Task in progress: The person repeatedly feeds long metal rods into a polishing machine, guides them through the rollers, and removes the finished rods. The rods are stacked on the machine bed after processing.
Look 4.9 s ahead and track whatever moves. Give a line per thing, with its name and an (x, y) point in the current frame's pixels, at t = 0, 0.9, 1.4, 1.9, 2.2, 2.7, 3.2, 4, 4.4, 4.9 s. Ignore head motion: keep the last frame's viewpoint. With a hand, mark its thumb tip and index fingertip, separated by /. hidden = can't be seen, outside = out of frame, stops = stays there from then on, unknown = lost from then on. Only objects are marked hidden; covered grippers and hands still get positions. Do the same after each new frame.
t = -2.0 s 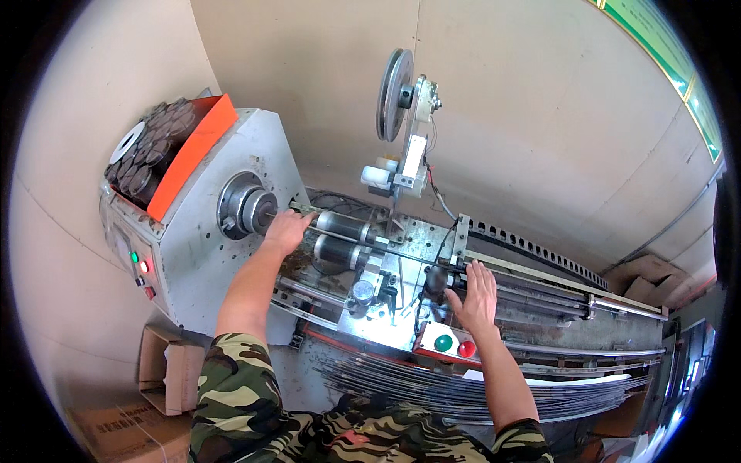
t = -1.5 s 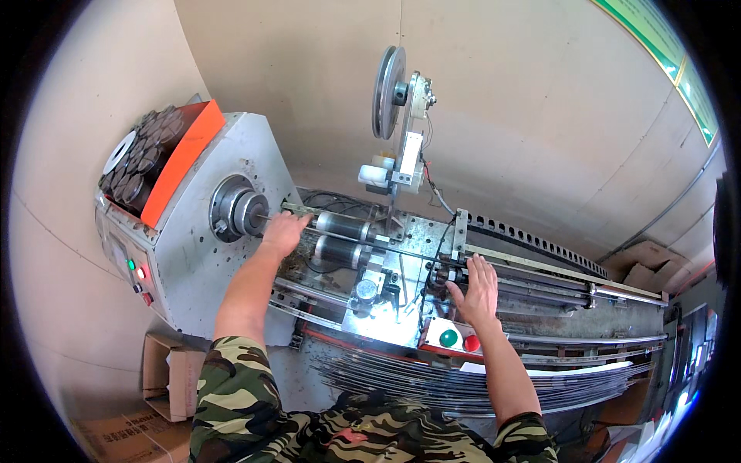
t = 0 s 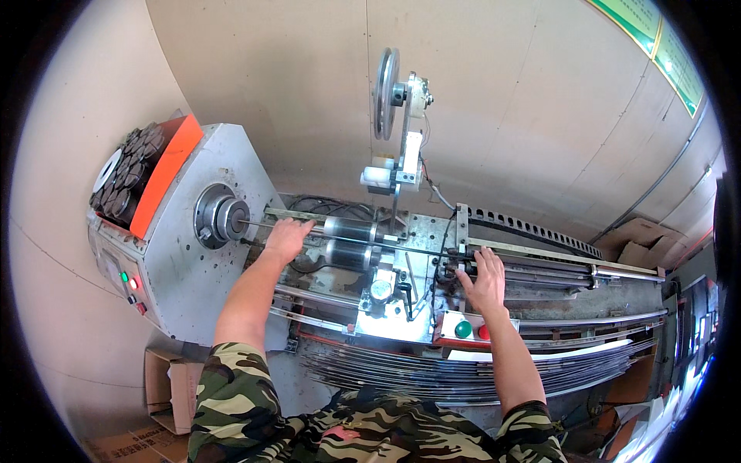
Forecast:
long thin dark metal rod: (417, 251) (414, 251) (414, 252) (414, 250) (411, 249) (405, 249) (385, 244) (408, 248) stops
left hand: (297, 235)/(310, 223) (312, 238)/(323, 228) (321, 239)/(332, 231) (327, 238)/(335, 231) (323, 239)/(331, 232) (313, 239)/(325, 229) (296, 234)/(304, 227) (338, 244)/(347, 235) (373, 252)/(381, 244) (366, 252)/(375, 243)
right hand: (460, 273)/(478, 253) (475, 272)/(493, 254) (478, 269)/(494, 250) (473, 263)/(487, 248) (451, 258)/(462, 243) (446, 253)/(454, 241) (453, 252)/(460, 241) (456, 257)/(462, 242) (463, 258)/(469, 241) (466, 260)/(475, 243)

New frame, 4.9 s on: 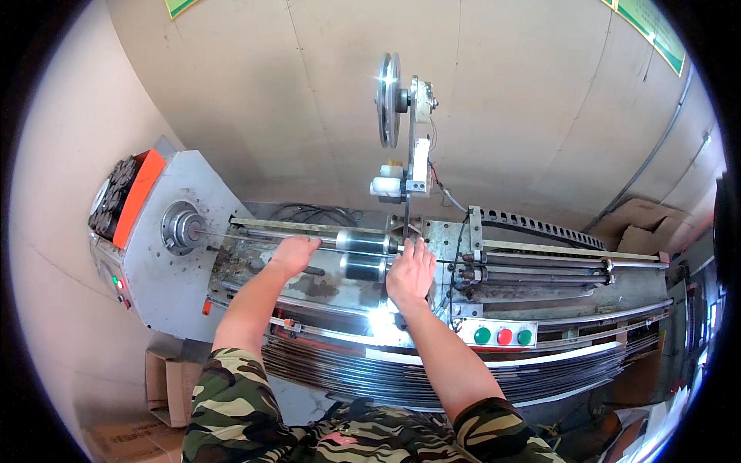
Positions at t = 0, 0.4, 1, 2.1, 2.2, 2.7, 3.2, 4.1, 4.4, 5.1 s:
left hand: (305, 254)/(315, 245) (280, 248)/(292, 240) (271, 249)/(280, 240) (340, 259)/(344, 255) (341, 260)/(344, 256) (343, 256)/(348, 251) (349, 258)/(354, 253) (366, 260)/(368, 258) (371, 259)/(372, 257) (374, 259)/(376, 257)
right hand: (398, 259)/(409, 241) (411, 257)/(423, 241) (418, 259)/(430, 242) (415, 265)/(422, 246) (415, 268)/(422, 248) (418, 261)/(425, 242) (425, 262)/(431, 243) (439, 264)/(446, 246) (445, 262)/(452, 245) (449, 261)/(455, 246)

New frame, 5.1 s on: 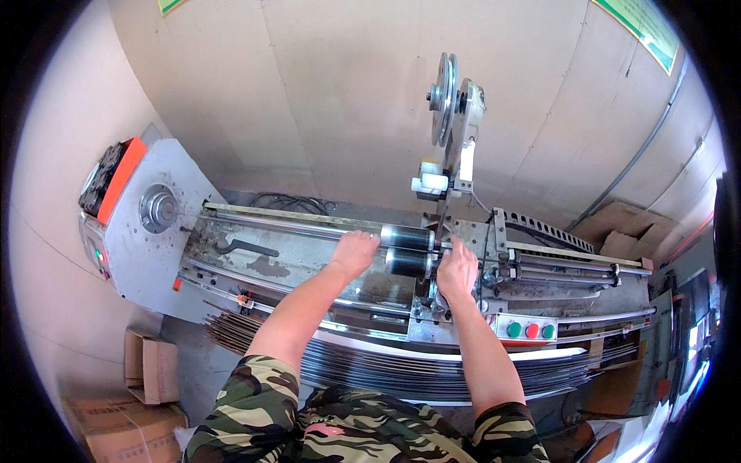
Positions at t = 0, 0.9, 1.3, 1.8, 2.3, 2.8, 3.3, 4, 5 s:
long thin dark metal rod: (342, 243) (342, 242) (340, 241) (341, 242) (331, 243) (328, 242) (330, 242) (333, 241) (313, 232)
left hand: (368, 249)/(370, 246) (358, 249)/(362, 245) (359, 249)/(363, 245) (361, 250)/(366, 246) (367, 254)/(372, 248) (373, 254)/(377, 248) (384, 255)/(389, 249) (401, 256)/(406, 251) (324, 243)/(332, 239)
right hand: (446, 253)/(453, 239) (438, 253)/(446, 238) (441, 254)/(448, 237) (444, 254)/(452, 237) (448, 256)/(457, 241) (454, 257)/(462, 239) (467, 258)/(475, 241) (481, 259)/(488, 242) (399, 261)/(412, 246)

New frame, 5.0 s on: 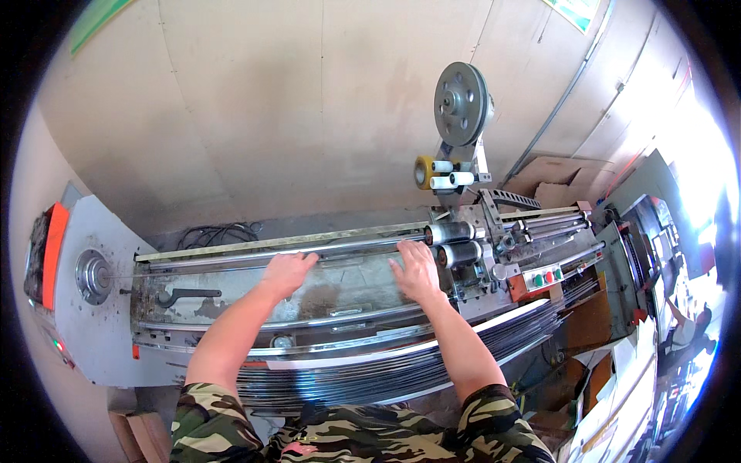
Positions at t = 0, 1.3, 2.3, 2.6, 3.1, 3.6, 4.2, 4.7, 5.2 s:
long thin dark metal rod: (289, 259) (275, 259) (372, 380) (383, 373) hidden hidden hidden hidden hidden
long thin dark metal rod: hidden hidden hidden hidden (406, 361) (431, 350) (506, 279) (526, 276) (523, 273)
left hand: (304, 268)/(310, 260) (161, 271)/(166, 263) (287, 392)/(286, 384) (317, 385)/(322, 380) (344, 370)/(342, 366) (345, 377)/(346, 372) (446, 224)/(421, 218) (462, 229)/(464, 240) (454, 218)/(442, 217)
right hand: (391, 263)/(400, 245) (277, 272)/(288, 258) (443, 364)/(441, 357) (444, 359)/(445, 353) (446, 357)/(448, 348) (439, 361)/(437, 349) (487, 288)/(490, 287) (495, 296)/(499, 294) (497, 291)/(502, 287)

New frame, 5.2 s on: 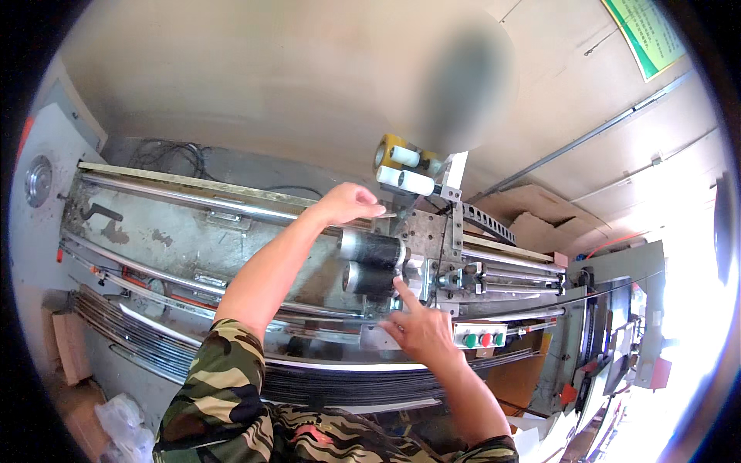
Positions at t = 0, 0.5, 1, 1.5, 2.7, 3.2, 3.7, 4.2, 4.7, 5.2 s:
long thin dark metal rod: (431, 322) (430, 317) (426, 310) (423, 321) (414, 250) (409, 233) (402, 242) (402, 241) (413, 252) (313, 246)
left hand: (380, 212)/(371, 205) (381, 235)/(384, 236) (382, 231)/(378, 230) (386, 279)/(386, 263) (371, 244)/(377, 232) (343, 229)/(346, 220) (351, 237)/(353, 224) (362, 240)/(364, 224) (380, 283)/(390, 244) (267, 253)/(274, 235)
right hand: (384, 327)/(395, 324) (387, 327)/(397, 321) (380, 320)/(393, 317) (385, 329)/(395, 324) (420, 254)/(421, 252) (451, 280)/(485, 261) (486, 307)/(505, 294) (430, 249)/(433, 241) (439, 262)/(448, 256) (348, 271)/(359, 248)

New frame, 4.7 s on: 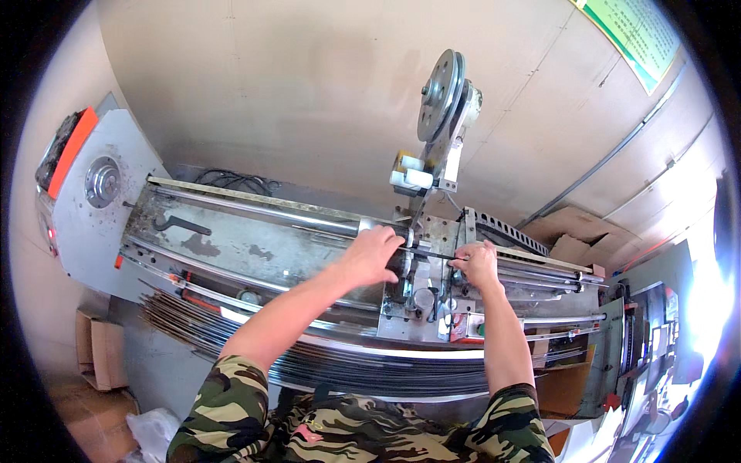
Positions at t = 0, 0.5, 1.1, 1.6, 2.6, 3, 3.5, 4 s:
long thin dark metal rod: (424, 252) (333, 242) (237, 214) (239, 215) (243, 213) (244, 211) (241, 210) (231, 205)
left hand: (392, 277)/(400, 241) (295, 247)/(301, 232) (173, 214)/(176, 195) (171, 210)/(171, 194) (150, 193)/(153, 182) stops
right hand: (451, 264)/(459, 258) (364, 267)/(373, 244) (242, 333)/(236, 312) (247, 330)/(251, 299) (299, 251)/(317, 226) (300, 246)/(319, 224) (306, 242)/(324, 228) (299, 231)/(315, 223)

